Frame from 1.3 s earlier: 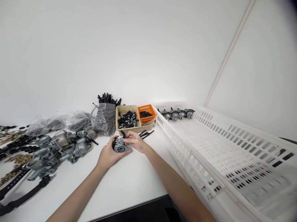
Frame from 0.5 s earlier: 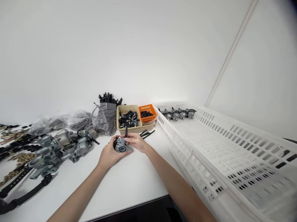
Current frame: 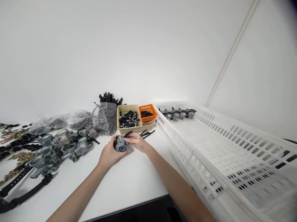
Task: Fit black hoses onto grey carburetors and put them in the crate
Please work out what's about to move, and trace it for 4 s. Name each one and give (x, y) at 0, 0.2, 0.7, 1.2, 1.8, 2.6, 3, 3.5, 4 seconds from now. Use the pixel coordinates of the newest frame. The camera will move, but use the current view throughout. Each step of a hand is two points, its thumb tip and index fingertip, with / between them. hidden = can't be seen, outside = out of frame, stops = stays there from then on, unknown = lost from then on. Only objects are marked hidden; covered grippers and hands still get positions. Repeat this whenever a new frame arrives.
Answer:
grey carburetor: (121, 146) (122, 145) (121, 145) (121, 146) (121, 145) (122, 145) (122, 145) (120, 143) (117, 138)
left hand: (128, 150)/(121, 136) (128, 150)/(120, 136) (128, 150)/(120, 136) (128, 150)/(120, 136) (128, 149)/(120, 136) (129, 151)/(121, 136) (129, 151)/(121, 136) (127, 147)/(119, 136) (113, 135)/(113, 133)
right hand: (124, 140)/(122, 137) (123, 142)/(126, 137) (124, 141)/(124, 136) (123, 141)/(121, 138) (123, 137)/(122, 134) (126, 135)/(122, 137) (124, 136)/(123, 138) (122, 140)/(121, 132) (118, 144)/(119, 131)

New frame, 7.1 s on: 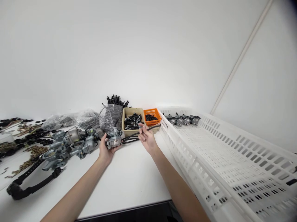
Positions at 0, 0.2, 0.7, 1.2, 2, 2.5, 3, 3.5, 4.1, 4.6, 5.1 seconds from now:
thin black hose: (149, 128) (150, 129) (144, 138) (146, 140) (144, 150) (144, 142) (143, 150) (143, 150) (143, 151) (143, 156) (142, 155)
right hand: (143, 126)/(140, 125) (142, 126)/(139, 125) (124, 141)/(125, 141) (124, 140)/(124, 141) (122, 143)/(122, 145) (122, 142)/(124, 144) (124, 141)/(126, 151) (121, 144)/(124, 152) stops

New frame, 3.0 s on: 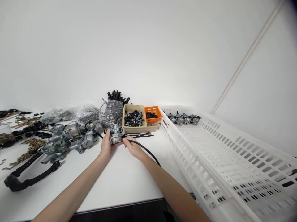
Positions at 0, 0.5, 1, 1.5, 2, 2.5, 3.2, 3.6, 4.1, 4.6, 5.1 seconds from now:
grey carburetor: (116, 136) (115, 136) (116, 136) (115, 136) (116, 136) (116, 136) (119, 137) (122, 141) (126, 146) stops
thin black hose: (143, 147) (143, 148) (143, 148) (143, 153) (142, 152) (143, 150) (141, 129) (129, 142) (131, 139) (129, 137) (129, 136)
left hand: (110, 130)/(115, 132) (109, 130)/(114, 132) (109, 131)/(114, 133) (109, 131)/(114, 133) (110, 132)/(113, 134) (110, 131)/(115, 133) (111, 130)/(121, 131) (116, 132)/(126, 135) (122, 137)/(129, 138) stops
right hand: (124, 138)/(126, 147) (121, 140)/(124, 148) (122, 141)/(124, 149) (120, 143)/(122, 150) (121, 142)/(123, 149) (121, 141)/(123, 148) (132, 132)/(133, 132) (131, 134)/(133, 136) (130, 135)/(132, 132) (134, 129)/(132, 128) (142, 125)/(132, 127)

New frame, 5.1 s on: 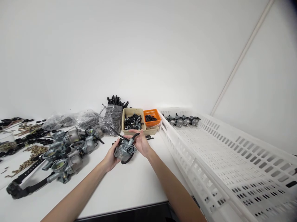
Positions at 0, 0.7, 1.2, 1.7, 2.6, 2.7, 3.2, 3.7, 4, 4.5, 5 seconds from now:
grey carburetor: (125, 150) (126, 151) (124, 144) (112, 138) (114, 139) (113, 139) (116, 139) (121, 143) (124, 149) (124, 149) (121, 140)
thin black hose: (128, 140) (126, 143) (125, 147) (123, 143) (124, 142) (123, 142) (123, 144) (124, 149) (125, 155) (126, 156) hidden
left hand: (120, 140)/(126, 142) (124, 143)/(128, 143) (124, 142)/(122, 135) (117, 137)/(106, 130) (117, 137)/(110, 131) (117, 137)/(110, 131) (116, 137)/(112, 132) (117, 139)/(123, 139) (120, 142)/(126, 141) (121, 143)/(127, 142) (117, 139)/(116, 135)
right hand: (140, 129)/(130, 131) (130, 137)/(127, 132) (136, 130)/(136, 129) (122, 145)/(121, 144) (124, 143)/(121, 143) (123, 144)/(121, 143) (123, 144)/(123, 144) (130, 134)/(131, 134) (132, 132)/(130, 129) (130, 134)/(131, 132) (120, 147)/(125, 132)

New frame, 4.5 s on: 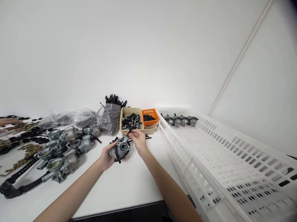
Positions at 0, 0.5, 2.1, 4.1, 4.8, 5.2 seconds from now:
grey carburetor: (121, 149) (118, 139) (171, 121) stops
bubble-wrap bag of black hoses: (110, 117) (110, 117) (110, 117) (104, 117) (103, 113) (98, 103)
left hand: (118, 142)/(125, 142) (114, 138)/(113, 135) (123, 145)/(122, 135) (125, 146)/(128, 140) (123, 142)/(125, 138) (121, 141)/(123, 138)
right hand: (128, 133)/(128, 132) (117, 146)/(123, 131) (168, 128)/(166, 124) (110, 108)/(111, 108) (110, 101)/(113, 101) (110, 89)/(112, 88)

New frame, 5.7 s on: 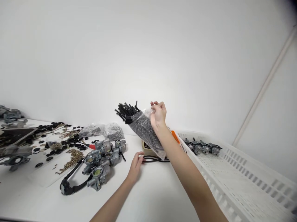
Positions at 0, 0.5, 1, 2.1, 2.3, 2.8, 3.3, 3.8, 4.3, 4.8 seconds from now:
bubble-wrap bag of black hoses: (145, 128) (150, 196) (157, 195) (156, 209) (153, 212) (156, 213) (151, 220) (155, 218) (169, 206) (166, 202)
left hand: (141, 155)/(144, 153) (142, 187)/(141, 180) (150, 176)/(144, 161) (148, 219)/(148, 180) outside/(145, 187) (147, 218)/(145, 187) outside/(123, 183) (119, 186)/(116, 181) (138, 164)/(130, 156) (122, 159)/(117, 154)
right hand: (153, 107)/(160, 109) (171, 166)/(179, 167) (172, 196)/(160, 162) (163, 196)/(158, 179) (158, 197)/(158, 181) (161, 190)/(160, 177) (168, 188)/(161, 183) (180, 188)/(168, 179) (183, 189)/(169, 179) (185, 189)/(172, 176)

